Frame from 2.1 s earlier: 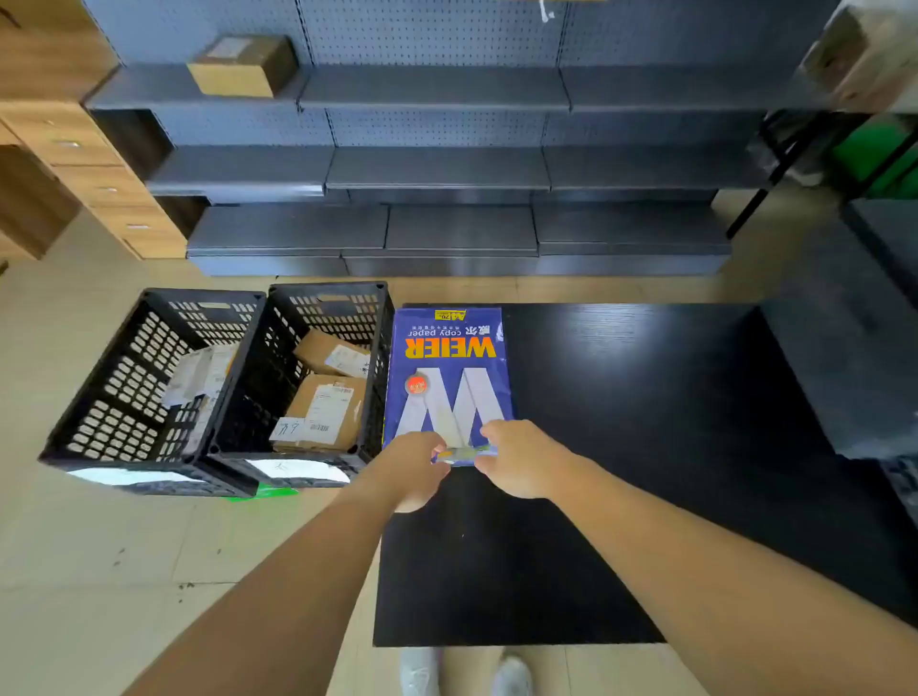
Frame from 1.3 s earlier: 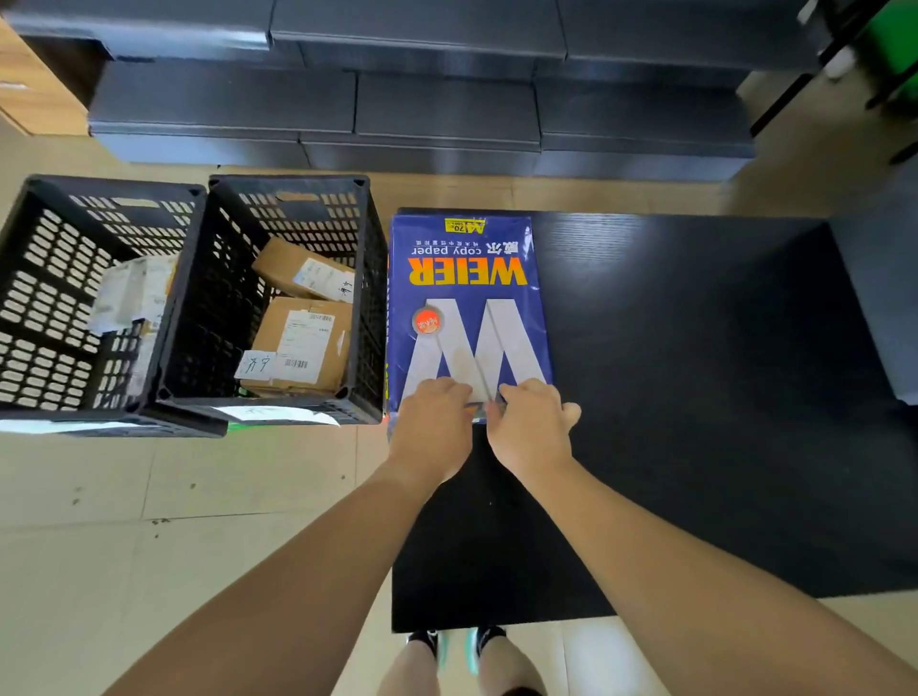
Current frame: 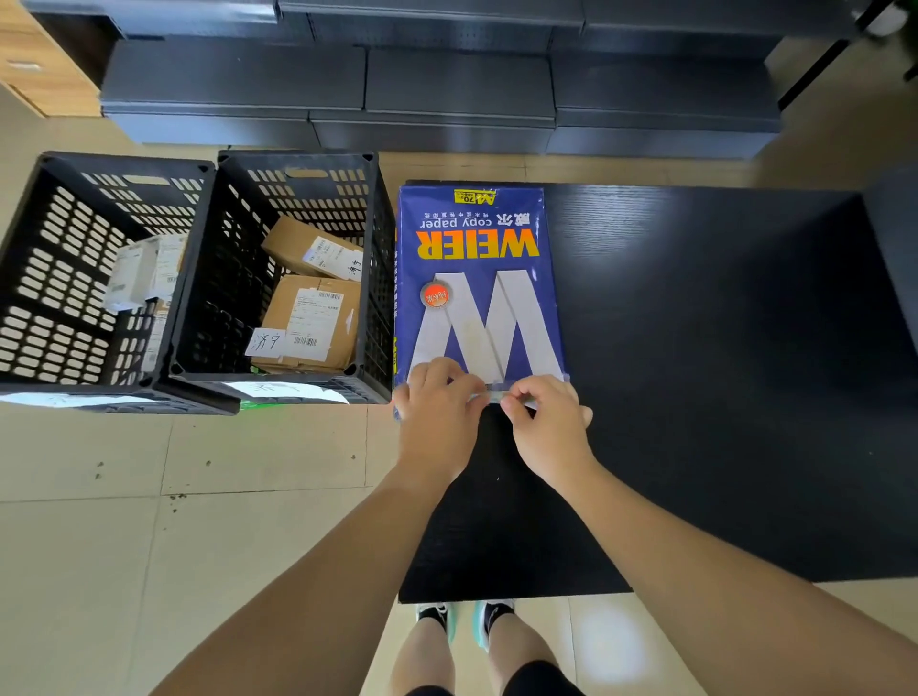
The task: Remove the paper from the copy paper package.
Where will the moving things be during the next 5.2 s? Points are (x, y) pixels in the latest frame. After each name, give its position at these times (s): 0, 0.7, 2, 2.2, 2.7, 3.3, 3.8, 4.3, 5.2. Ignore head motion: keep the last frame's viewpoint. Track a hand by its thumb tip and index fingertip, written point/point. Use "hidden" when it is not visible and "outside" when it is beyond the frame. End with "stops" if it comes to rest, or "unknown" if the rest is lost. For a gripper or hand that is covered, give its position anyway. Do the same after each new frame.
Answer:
left hand: (476, 392)/(477, 390) (472, 424)/(480, 440) (483, 388)/(493, 374) (483, 383)/(493, 360) (480, 389)/(492, 372) (480, 382)/(486, 370) (473, 393)/(477, 371) (485, 389)/(487, 372) (439, 395)/(488, 359)
right hand: (506, 393)/(507, 394) (495, 416)/(509, 429) (491, 419)/(500, 400) (491, 419)/(500, 400) (489, 418)/(501, 398) (492, 402)/(504, 388) (507, 381)/(506, 387) (505, 381)/(500, 380) (515, 391)/(507, 410)

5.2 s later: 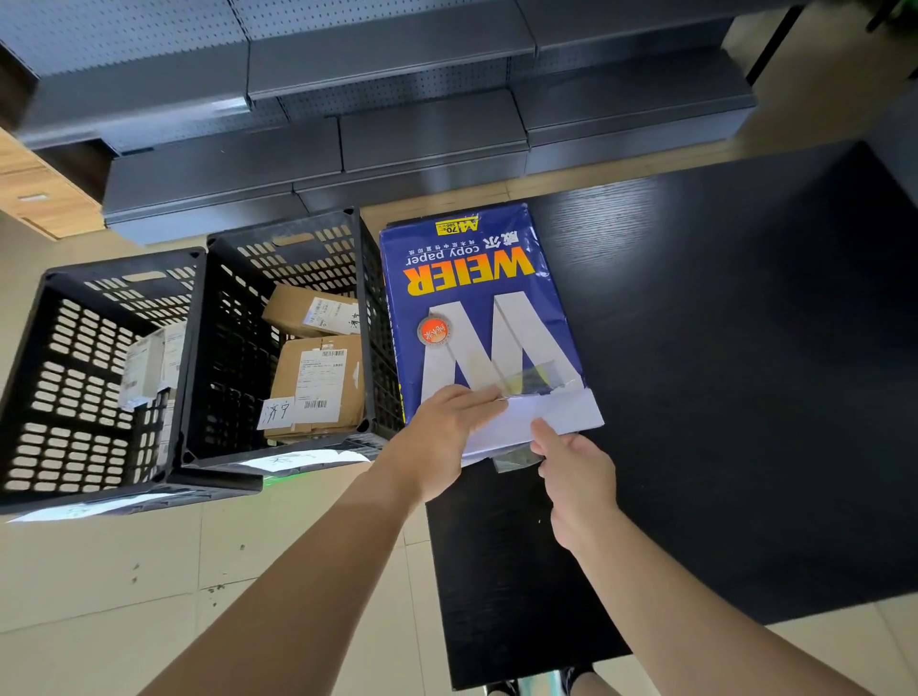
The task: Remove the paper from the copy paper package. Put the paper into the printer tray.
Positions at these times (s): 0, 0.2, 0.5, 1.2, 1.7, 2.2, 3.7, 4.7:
stack of white paper: (525, 422) (526, 439) (528, 461) (543, 506) (558, 587) outside hidden outside
left hand: (456, 439)/(501, 391) (447, 448)/(495, 399) (440, 460)/(443, 426) (486, 519)/(493, 515) (504, 643)/(502, 606) outside unknown
right hand: (538, 420)/(533, 442) (550, 446)/(547, 468) (570, 466)/(569, 454) (588, 559)/(593, 543) (672, 603)/(639, 619) outside unknown

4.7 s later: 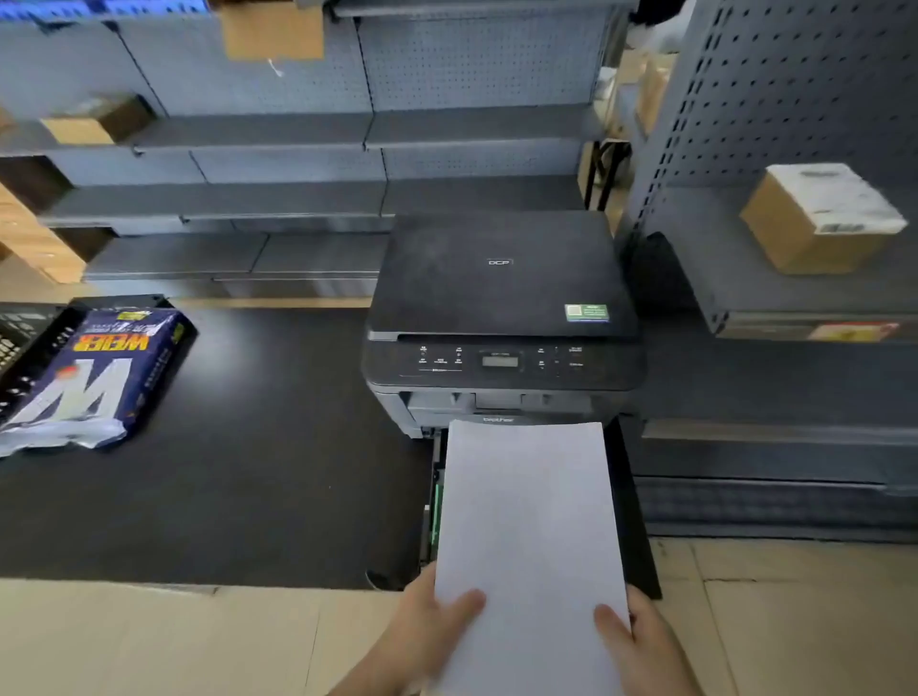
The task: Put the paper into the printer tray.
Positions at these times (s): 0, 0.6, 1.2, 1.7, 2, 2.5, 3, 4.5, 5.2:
stack of white paper: (529, 552) (517, 527) (506, 514) (503, 504) (503, 500) (503, 487) stops
left hand: (478, 599)/(475, 576) (478, 550)/(474, 541) (469, 539)/(469, 526) (469, 518)/(457, 508) (468, 509)/(449, 509) (447, 527)/(446, 505) (444, 542)/(445, 505) (426, 524)/(427, 516) (427, 534)/(436, 537)
right hand: (596, 614)/(592, 591) (572, 568)/(566, 560) (558, 544)/(550, 535) (552, 525)/(548, 522) (551, 517)/(547, 517) (554, 527)/(553, 526) (560, 547)/(567, 523) (567, 529)/(583, 521) (571, 533)/(573, 531)

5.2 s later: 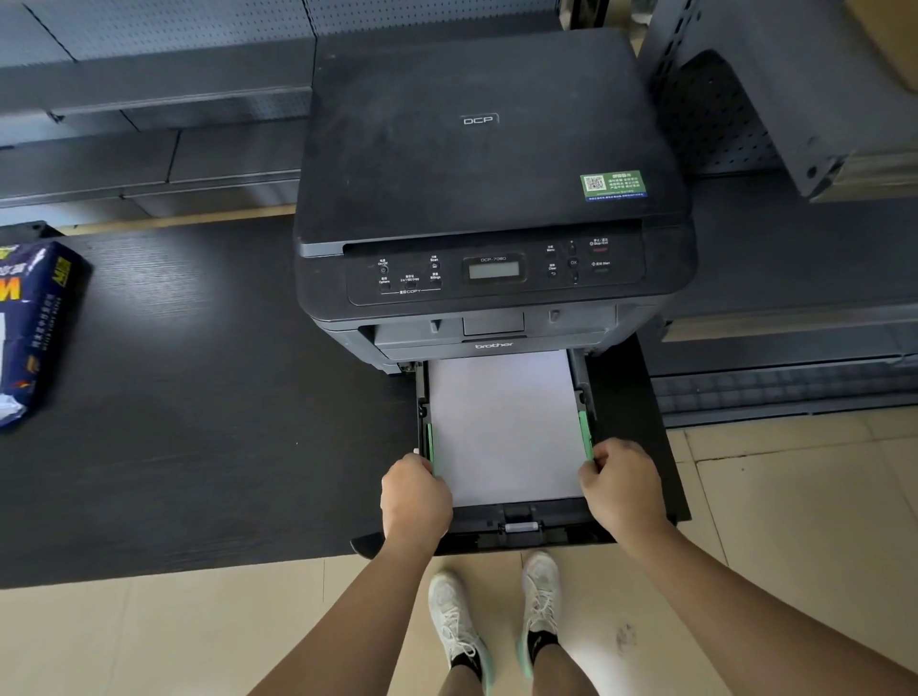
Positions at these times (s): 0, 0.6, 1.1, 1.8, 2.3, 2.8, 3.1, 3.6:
left hand: (423, 488)/(434, 492) (416, 479)/(433, 493) (425, 475)/(430, 472) (426, 472)/(432, 491) (419, 476)/(431, 491) (380, 473)/(348, 456) (409, 585)/(361, 531) (400, 541)/(360, 504)
right hand: (592, 466)/(594, 462) (592, 454)/(594, 466) (590, 454)/(591, 466) (582, 450)/(591, 465) (590, 454)/(595, 473) (638, 486)/(674, 446) (616, 571)/(661, 508) (619, 535)/(644, 493)

